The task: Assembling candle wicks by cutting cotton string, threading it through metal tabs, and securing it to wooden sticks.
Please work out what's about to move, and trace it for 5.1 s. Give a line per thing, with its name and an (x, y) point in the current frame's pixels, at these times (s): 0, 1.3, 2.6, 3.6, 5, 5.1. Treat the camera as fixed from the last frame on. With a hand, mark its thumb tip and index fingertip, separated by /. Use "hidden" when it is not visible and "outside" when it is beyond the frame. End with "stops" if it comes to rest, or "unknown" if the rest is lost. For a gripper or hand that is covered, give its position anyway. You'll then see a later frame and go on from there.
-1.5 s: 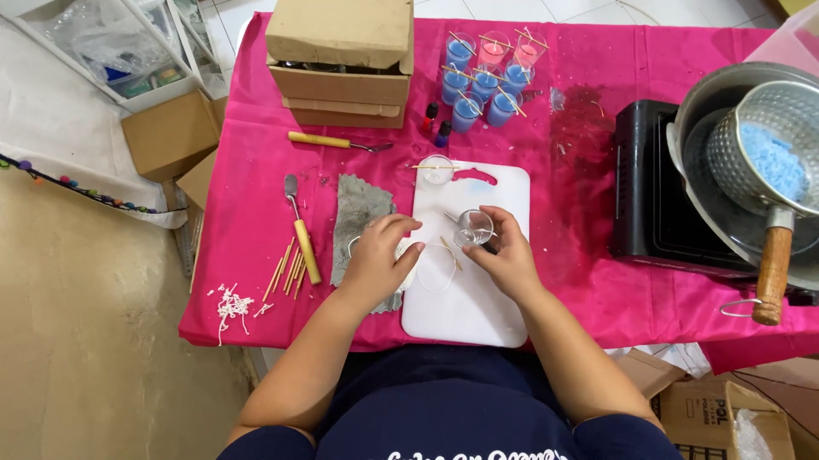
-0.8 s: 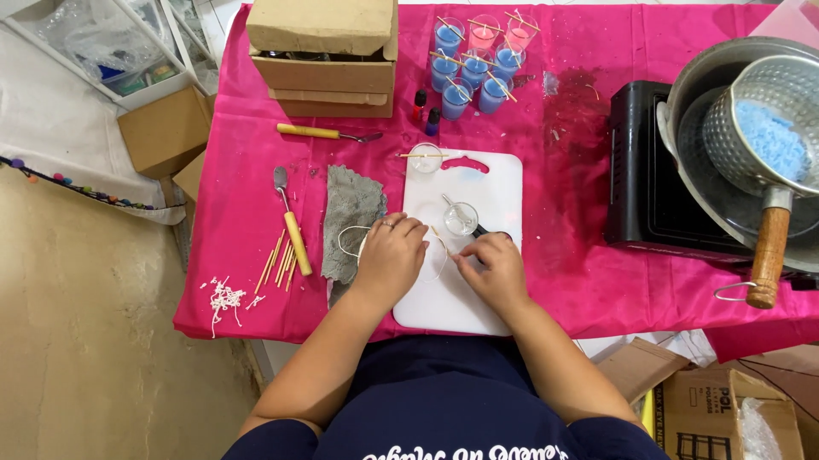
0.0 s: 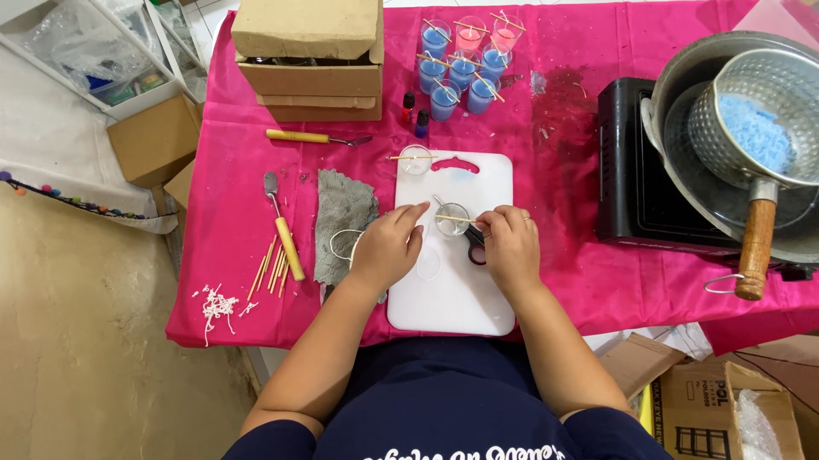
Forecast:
left hand: (417, 228)/(427, 206) (428, 226)/(425, 228) (307, 195)/(280, 149) (431, 212)/(423, 212) (428, 216)/(430, 203) (428, 219)/(431, 211)
right hand: (479, 221)/(484, 221) (472, 231)/(472, 236) (479, 230)/(472, 239) (470, 232)/(473, 236) (474, 221)/(479, 224) (475, 221)/(479, 224)

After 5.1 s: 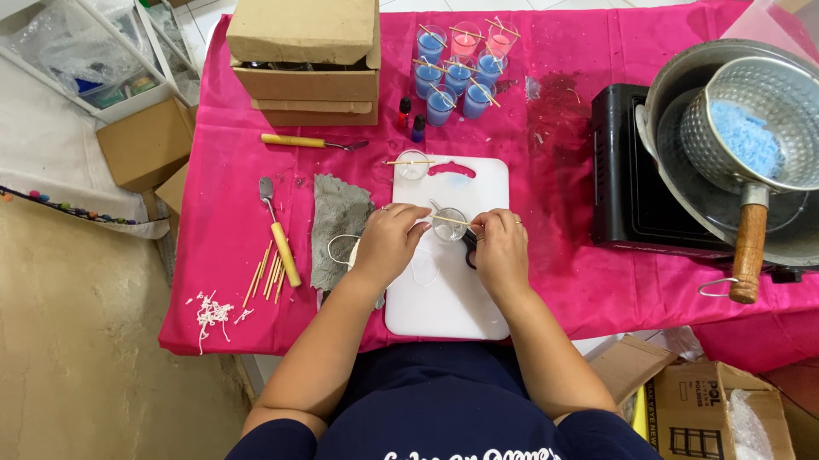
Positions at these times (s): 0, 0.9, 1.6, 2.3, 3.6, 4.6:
left hand: (427, 223)/(430, 215) (410, 221)/(412, 213) (405, 229)/(409, 224) (402, 262)/(405, 257) (411, 277)/(413, 284) (406, 255)/(409, 257)
right hand: (472, 225)/(477, 228) (480, 237)/(488, 230) (425, 275)/(432, 272) (450, 266)/(459, 270) (446, 274)/(454, 276) (424, 305)/(433, 299)

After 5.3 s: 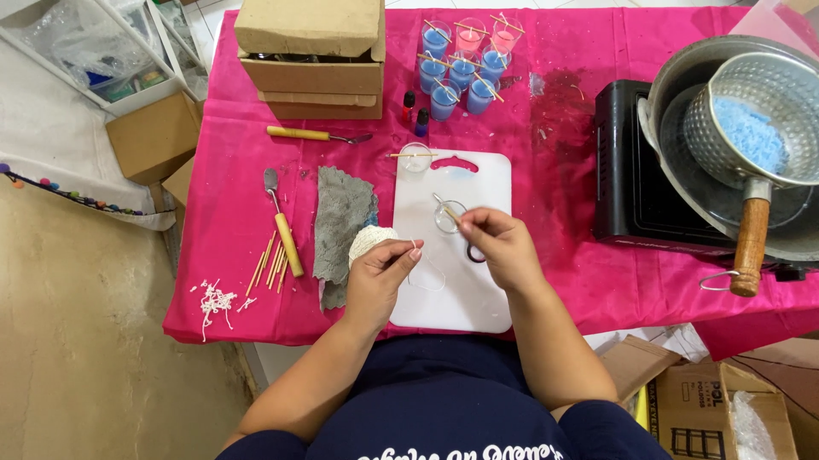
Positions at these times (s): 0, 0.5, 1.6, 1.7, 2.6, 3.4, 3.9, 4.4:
thin wooden stick: (453, 216) (425, 261) (419, 259) (420, 256) (428, 263) (420, 260) stops
short piece of white cotton string: (416, 262) (434, 273) (433, 263) (433, 262) (428, 273) (433, 278) (436, 271) (440, 277)
left hand: (419, 252)/(419, 245) (429, 263)/(430, 254) (437, 273)/(432, 249) (437, 274)/(432, 250) (418, 254)/(432, 258) (435, 269)/(430, 259) (436, 269)/(431, 253) (442, 274)/(436, 257)
right hand: (461, 227)/(460, 219) (438, 270)/(436, 247) (439, 261)/(440, 260) (442, 260)/(441, 259) (441, 264)/(440, 253) (446, 259)/(442, 259) (446, 259)/(442, 260) (453, 262)/(438, 268)

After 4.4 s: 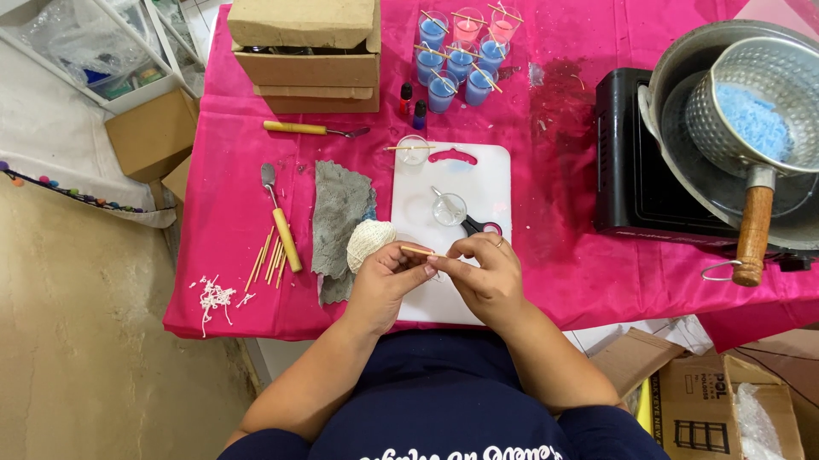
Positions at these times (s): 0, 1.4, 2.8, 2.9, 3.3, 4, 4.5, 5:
thin wooden stick: (418, 252) (426, 274) (441, 268) (441, 272) (422, 302) (432, 254) hidden hidden
short piece of white cotton string: (436, 271) (426, 273) (433, 261) (433, 265) (436, 294) (443, 260) hidden hidden
left hand: (439, 268)/(433, 251) (418, 265)/(420, 263) (429, 257)/(430, 256) (430, 259)/(429, 259) (430, 288)/(432, 290) (443, 263)/(446, 263) (425, 256)/(427, 257) (418, 268)/(419, 266)
right hand: (449, 255)/(434, 261) (448, 261)/(436, 277) (464, 250)/(444, 263) (463, 254)/(445, 268) (466, 284)/(444, 298) (467, 255)/(449, 264) (437, 252)/(428, 254) (427, 261)/(424, 256)

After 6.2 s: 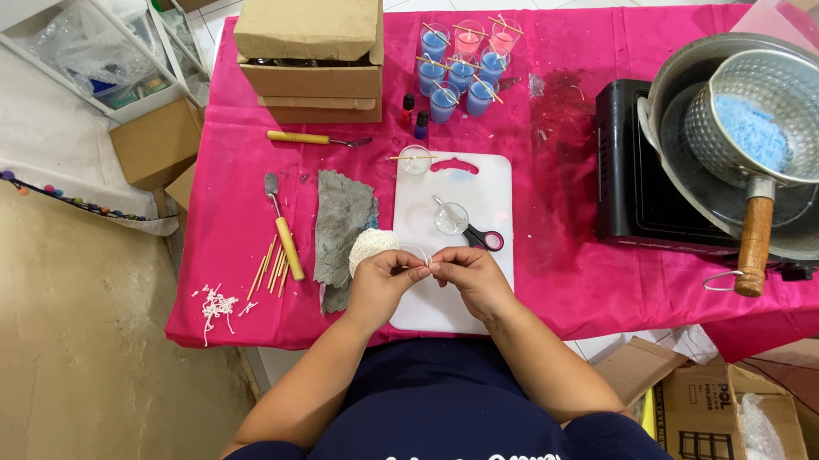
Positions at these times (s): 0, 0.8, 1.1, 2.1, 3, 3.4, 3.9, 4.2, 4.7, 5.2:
thin wooden stick: hidden (436, 276) (430, 270) (441, 286) (440, 277) (437, 283) (442, 287) (442, 281) (445, 281) (446, 297)
short piece of white cotton string: (420, 252) (426, 263) (422, 264) (431, 266) (431, 257) (431, 261) (431, 276) (432, 276) (433, 278) (436, 289)
left hand: (429, 269)/(424, 263) (422, 268)/(422, 269) (412, 266)/(412, 270) (430, 276)/(429, 263) (427, 269)/(424, 264) (422, 272)/(423, 276) (428, 278)/(427, 284) (422, 272)/(427, 279) (431, 280)/(434, 273) (435, 286)/(434, 285)
right hand: (430, 268)/(430, 263) (428, 263)/(434, 254) (427, 267)/(431, 260) (429, 275)/(433, 267) (427, 264)/(433, 248) (426, 269)/(431, 249) (436, 278)/(445, 258) (438, 277)/(444, 262) (440, 280)/(454, 275) (440, 287)/(463, 284)

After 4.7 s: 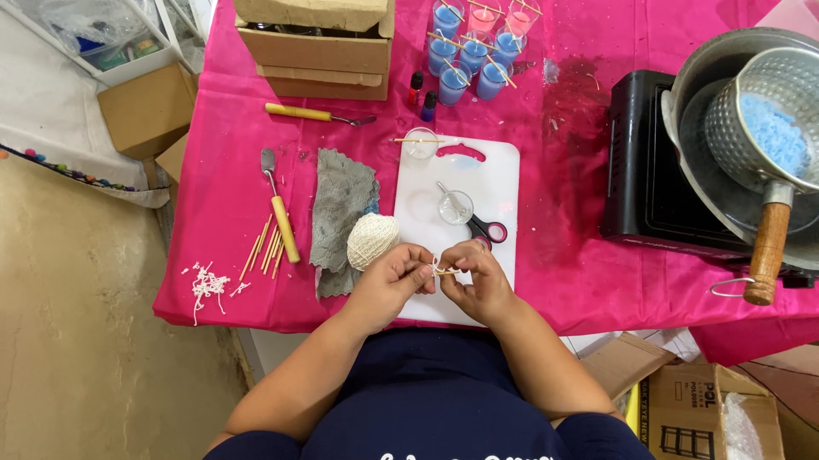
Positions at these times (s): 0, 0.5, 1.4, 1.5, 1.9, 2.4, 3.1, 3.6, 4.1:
thin wooden stick: (447, 271) (448, 288) (447, 272) (446, 270) (430, 265) (417, 261) (430, 259) stops
short piece of white cotton string: (435, 267) (438, 279) (436, 272) (434, 272) (421, 266) (417, 253) (429, 257) stops
left hand: (432, 269)/(435, 262) (437, 276)/(435, 274) (425, 264)/(427, 274) (425, 262)/(425, 274) (409, 255)/(414, 269) (411, 248)/(414, 254) (417, 254)/(417, 261) (425, 259)/(427, 255) (420, 259)/(423, 262)
right hand: (441, 269)/(457, 265) (442, 277)/(467, 276) (444, 276)/(474, 271) (440, 275)/(470, 268) (437, 267)/(468, 255) (437, 258)/(432, 238) (434, 259)/(434, 259) stops

